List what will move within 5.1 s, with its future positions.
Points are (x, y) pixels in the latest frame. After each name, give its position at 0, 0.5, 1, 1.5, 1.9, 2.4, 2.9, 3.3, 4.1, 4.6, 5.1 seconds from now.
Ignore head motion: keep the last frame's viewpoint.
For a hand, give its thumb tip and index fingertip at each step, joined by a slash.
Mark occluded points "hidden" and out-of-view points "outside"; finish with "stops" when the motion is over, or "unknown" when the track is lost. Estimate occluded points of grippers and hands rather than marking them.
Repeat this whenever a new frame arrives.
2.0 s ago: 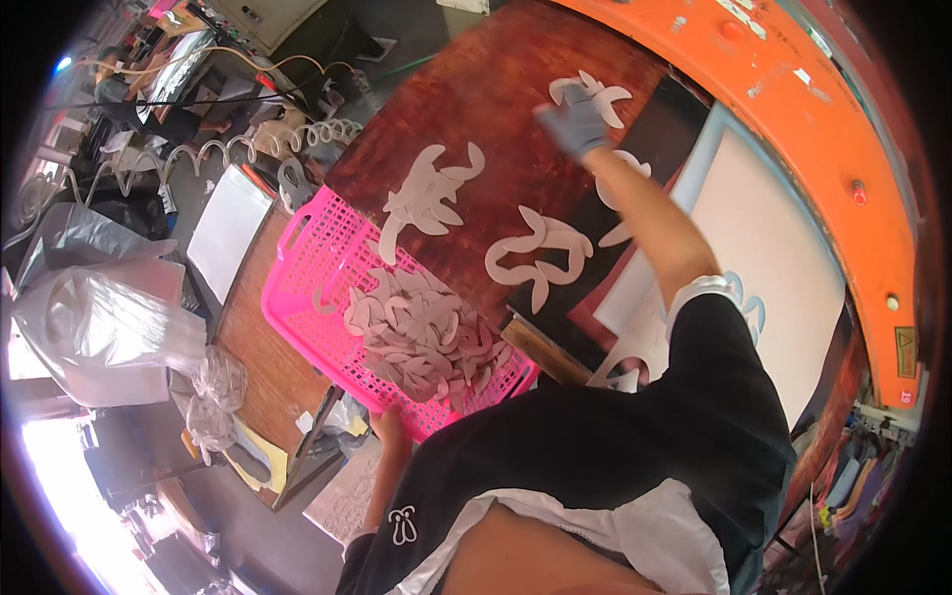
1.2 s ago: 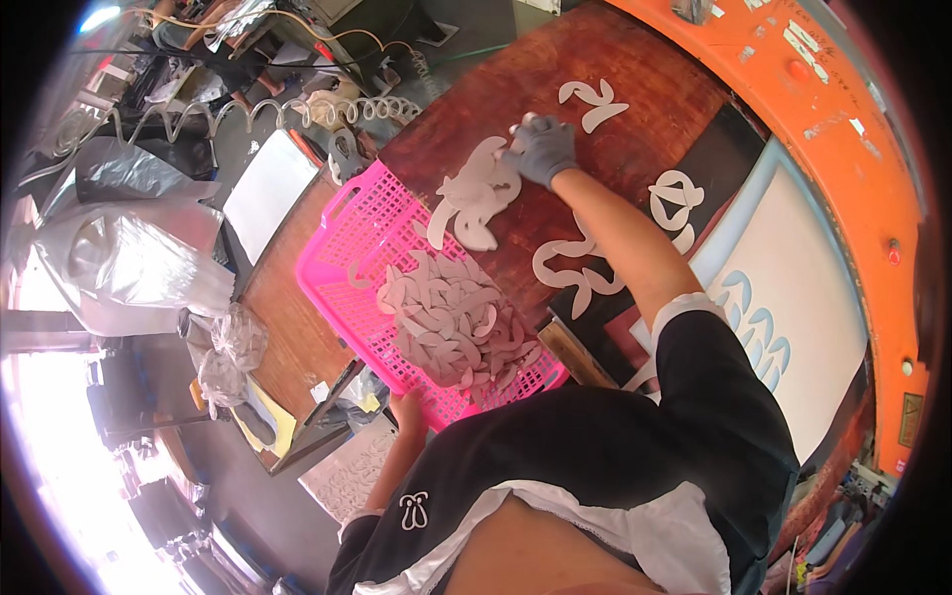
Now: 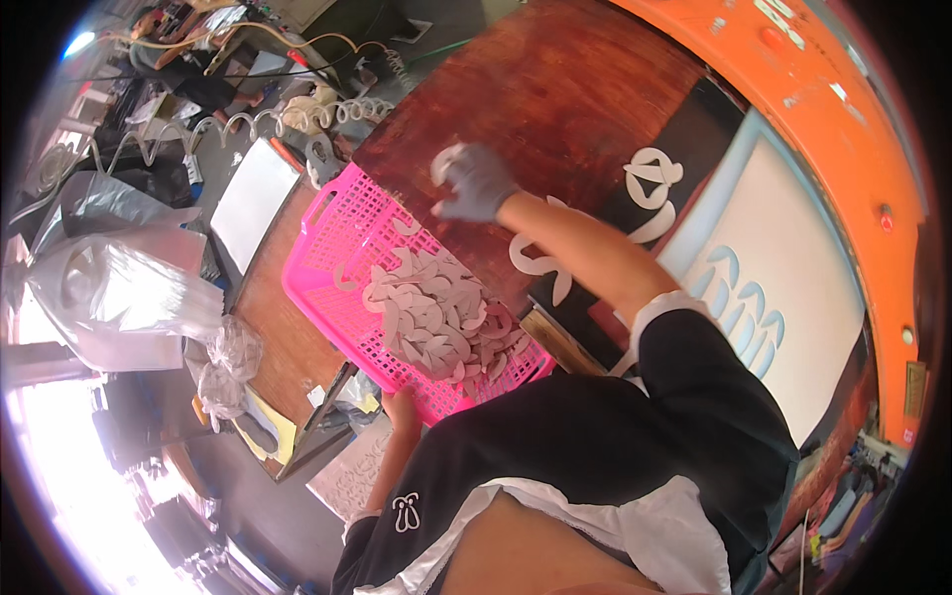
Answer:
pink plastic basket: (405, 300) (412, 298) (408, 302) (409, 302) (406, 306) (406, 304) (407, 301) (406, 300) (401, 307) (401, 318) (368, 408)
pile of pale curved cut pieces: (439, 315) (441, 312) (440, 321) (440, 309) (448, 311) (442, 306) (447, 308) (449, 307) (448, 322) (445, 315) (397, 403)
left hand: (410, 388)/(400, 371) (411, 382)/(400, 366) (412, 378)/(402, 363) (413, 377)/(402, 361) (418, 377)/(409, 362) (416, 378)/(405, 362) (416, 378)/(405, 363) (419, 378)/(409, 364) (423, 379)/(412, 363) (415, 383)/(405, 368) (388, 477)/(375, 467)
right hand: (438, 209)/(442, 185) (642, 163)/(658, 155) (437, 287)/(437, 247) (651, 236)/(653, 203) (648, 247)/(652, 226) (608, 174)/(626, 155) (517, 234)/(524, 234) (578, 142)/(601, 128) (402, 327)/(387, 304) (487, 309)/(479, 280) (523, 312)/(521, 293)

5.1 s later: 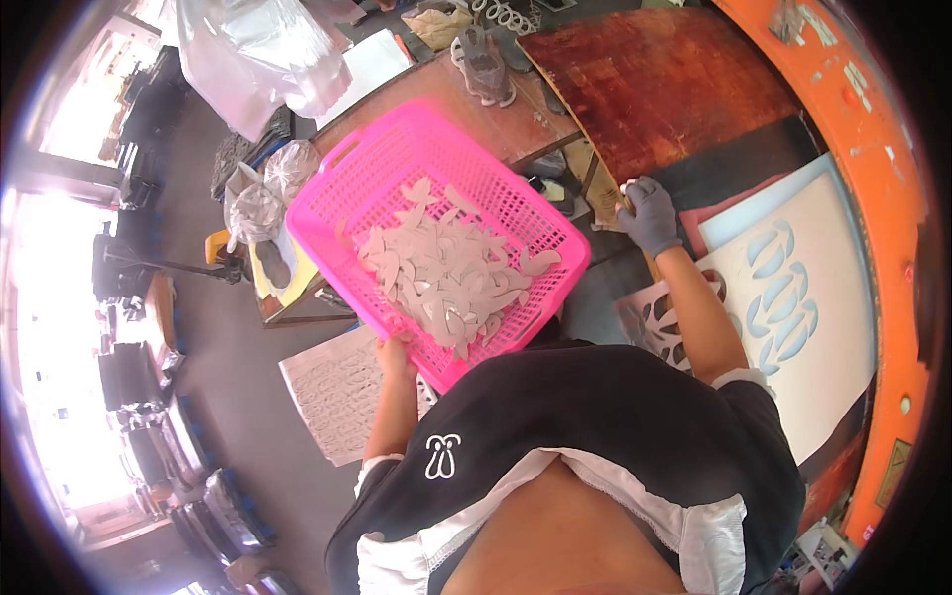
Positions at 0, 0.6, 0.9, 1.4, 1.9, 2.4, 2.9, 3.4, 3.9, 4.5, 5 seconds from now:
pink plastic basket: (434, 241) (384, 215) (430, 143) (436, 112) (439, 108) (388, 104) (366, 116) stops
clear plastic bag: hidden hidden hidden hidden hidden hidden hidden hidden (268, 43) (280, 64) (313, 93)
bundle of clear plastic bags: (260, 59) (260, 59) (260, 59) (260, 59) (257, 16) outside outside outside outside (295, 25) (295, 25)
pile of pale curved cut pieces: (446, 271) (403, 234) (444, 178) (461, 148) (452, 146) (430, 143) (420, 115) stops
left hand: (407, 335)/(399, 319) (364, 300)/(353, 288) (373, 206)/(372, 193) (367, 159)/(369, 149) (220, 74)/(215, 72) (267, 5)/outside outside outside (256, 23)/(251, 36) (304, 121)/(314, 115) (255, 116)/(286, 98)
right hand: (620, 207)/(625, 188) (621, 193)/(624, 177) (551, 150)/(568, 136) (520, 145)/(546, 128) (504, 139)/(525, 125) (445, 144)/(456, 126) (256, 113)/(247, 77) (327, 6)/outside (282, 34)/(289, 13) (298, 42)/(308, 51) (373, 96)/(381, 94)

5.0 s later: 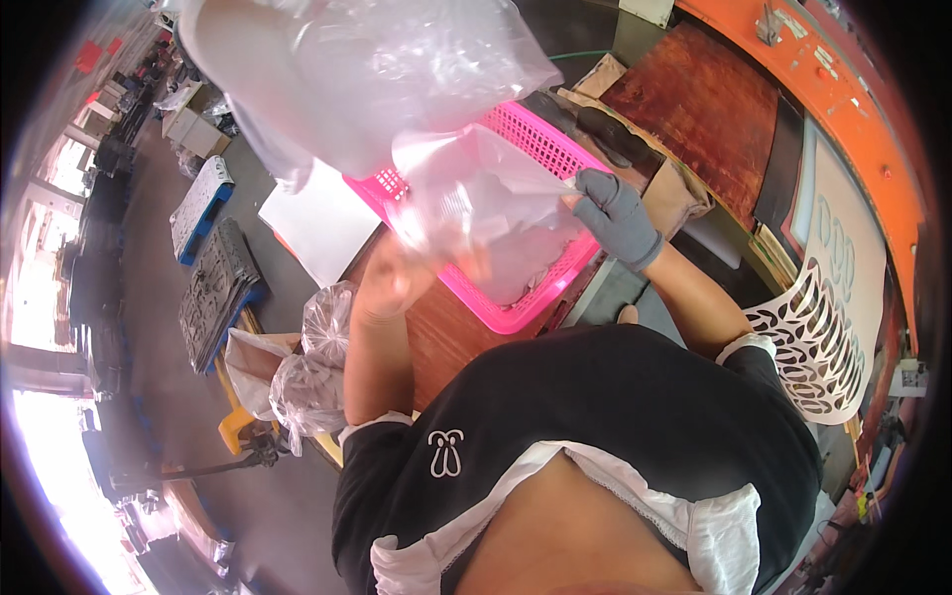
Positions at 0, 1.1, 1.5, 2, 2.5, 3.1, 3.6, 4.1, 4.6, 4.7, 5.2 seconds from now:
clear plastic bag: (483, 208) (463, 278) (429, 290) (440, 316) (462, 302) (485, 321) (473, 264) (465, 303) (423, 372) (441, 356) (467, 343)
pile of pale curved cut pieces: (521, 253) (521, 253) (521, 253) (521, 253) (521, 253) (521, 253) (521, 253) (521, 253) (521, 253) (521, 253) (498, 263)
left hand: (397, 269)/(446, 223) (425, 272)/(428, 262) (452, 278)/(456, 272) (418, 321)/(422, 321) (432, 318)/(434, 337) (459, 287)/(441, 260) (358, 309)/(360, 294) (445, 373)/(436, 353) (501, 370)/(493, 378) (511, 349)/(506, 359) (521, 300)/(520, 297)
right hand: (570, 201)/(575, 197) (488, 253)/(489, 224) (487, 298)/(480, 279) (489, 245)/(487, 260) (500, 215)/(487, 223) (495, 263)/(489, 266) (570, 190)/(562, 169) (509, 248)/(501, 238) (421, 282)/(411, 278) (431, 259)/(420, 257) (456, 221)/(439, 210)

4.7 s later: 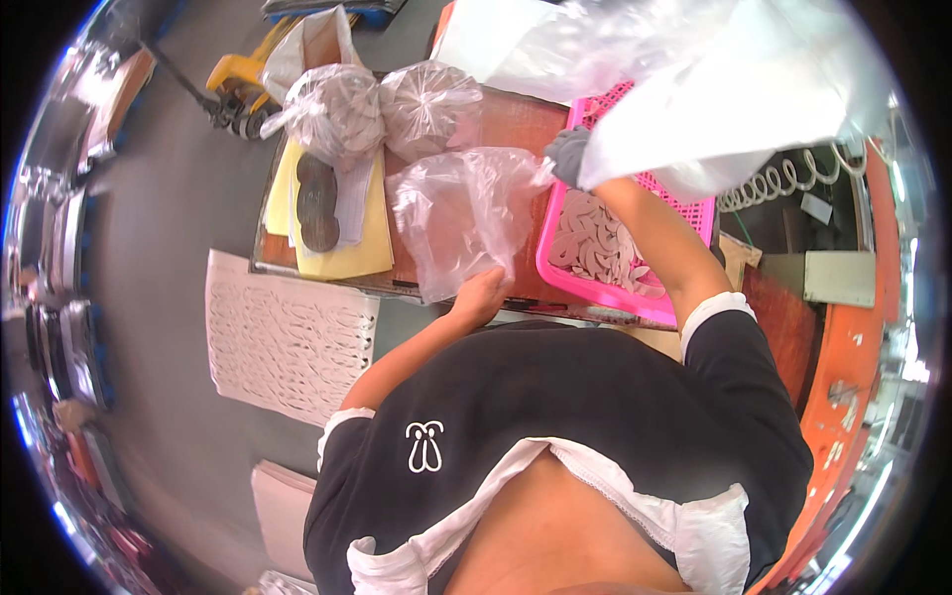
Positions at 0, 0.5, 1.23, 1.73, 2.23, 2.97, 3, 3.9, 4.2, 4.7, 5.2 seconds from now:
pink plastic basket: (625, 216) (623, 224) (574, 219) (510, 234) (518, 221) (529, 246) (531, 245) (613, 282) (706, 288) (659, 343) (665, 339)
clear plastic bag: (466, 219) (485, 237) (415, 219) (357, 202) (372, 189) (381, 159) (386, 151) (519, 122) (539, 91) (556, 161) (581, 191)
pile of pale curved cut pieces: (599, 241) (600, 228) (542, 209) (499, 239) (513, 229) (517, 239) (518, 241) (578, 277) (679, 283) (648, 306) (627, 309)
left hand: (512, 283)/(497, 283) (556, 269)/(553, 265) (452, 185)/(439, 180) (401, 195)/(375, 169) (439, 187)/(417, 160) (435, 217)/(415, 176) (432, 216)/(412, 176) (501, 219)/(505, 207) (622, 151)/(635, 158) (582, 216)/(587, 209) (560, 237)/(571, 226)
right hand: (556, 166)/(551, 154) (600, 175)/(600, 155) (552, 331)/(549, 307) (448, 147)/(450, 121) (458, 129)/(461, 129) (478, 109)/(459, 98) (488, 99)/(467, 88) (643, 158)/(629, 153) (746, 167)/(742, 165) (713, 235)/(716, 235) (723, 251)/(728, 248)

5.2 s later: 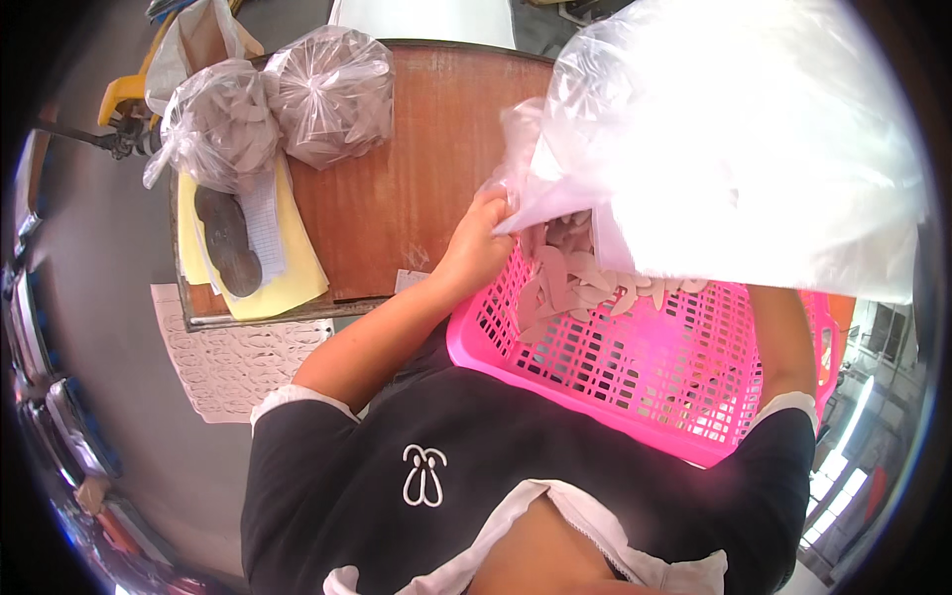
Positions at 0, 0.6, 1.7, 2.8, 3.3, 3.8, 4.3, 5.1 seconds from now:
pink plastic basket: (643, 320) (644, 308) (676, 298) (661, 299) (660, 309) (673, 303) (587, 172) (594, 174)
clear plastic bag: (533, 164) (521, 146) (498, 162) (466, 159) (466, 175) (464, 227) (399, 315) (391, 294)
pile of pale curved cut pieces: (595, 275) (536, 177) (511, 175) (468, 164) (466, 172) (469, 241) (392, 324) (391, 296)
left hand: (513, 226)/(524, 208) (499, 220)/(492, 218) (496, 239)/(498, 244) (474, 236)/(475, 228) (444, 232)/(453, 215) (355, 240)/(368, 204) (275, 348)/(274, 309) (237, 315)/(222, 278)
right hand: (701, 208)/(704, 202) (746, 245)/(749, 236) (724, 223)/(727, 214) (680, 180)/(684, 172) (710, 208)/(712, 200) (765, 293)/(762, 284) (677, 87)/(701, 73) (528, 242)/(512, 237)

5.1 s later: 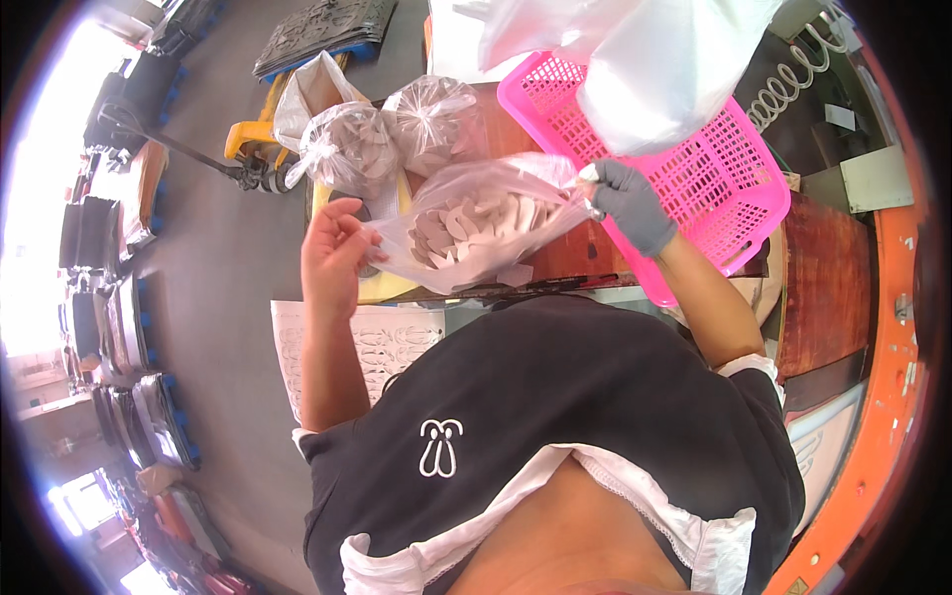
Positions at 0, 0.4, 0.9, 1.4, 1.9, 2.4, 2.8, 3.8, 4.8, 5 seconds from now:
clear plastic bag: (479, 226) (526, 233) (522, 252) (500, 249) (506, 282) (528, 289) (494, 254) (445, 220) (463, 229) (465, 228)
pile of pale curved cut pieces: (479, 228) (523, 241) (527, 259) (496, 251) (502, 283) (525, 299) (497, 264) (439, 224) (463, 244) (465, 246)
left hand: (363, 233)/(357, 205) (424, 197)/(425, 174) (503, 218)/(526, 203) (548, 272)/(548, 236) (570, 265)/(569, 244) (569, 267)/(567, 276) (550, 228)/(553, 235) (521, 230)/(527, 199) (488, 194)/(485, 189) (491, 209)/(491, 204)
right hand: (583, 193)/(571, 191) (585, 155)/(582, 153) (611, 230)/(599, 211) (554, 268)/(551, 265) (556, 316)/(540, 300) (574, 282)/(577, 241) (547, 221)/(545, 193) (467, 232)/(468, 220) (502, 198)/(500, 209) (502, 192)/(501, 213)

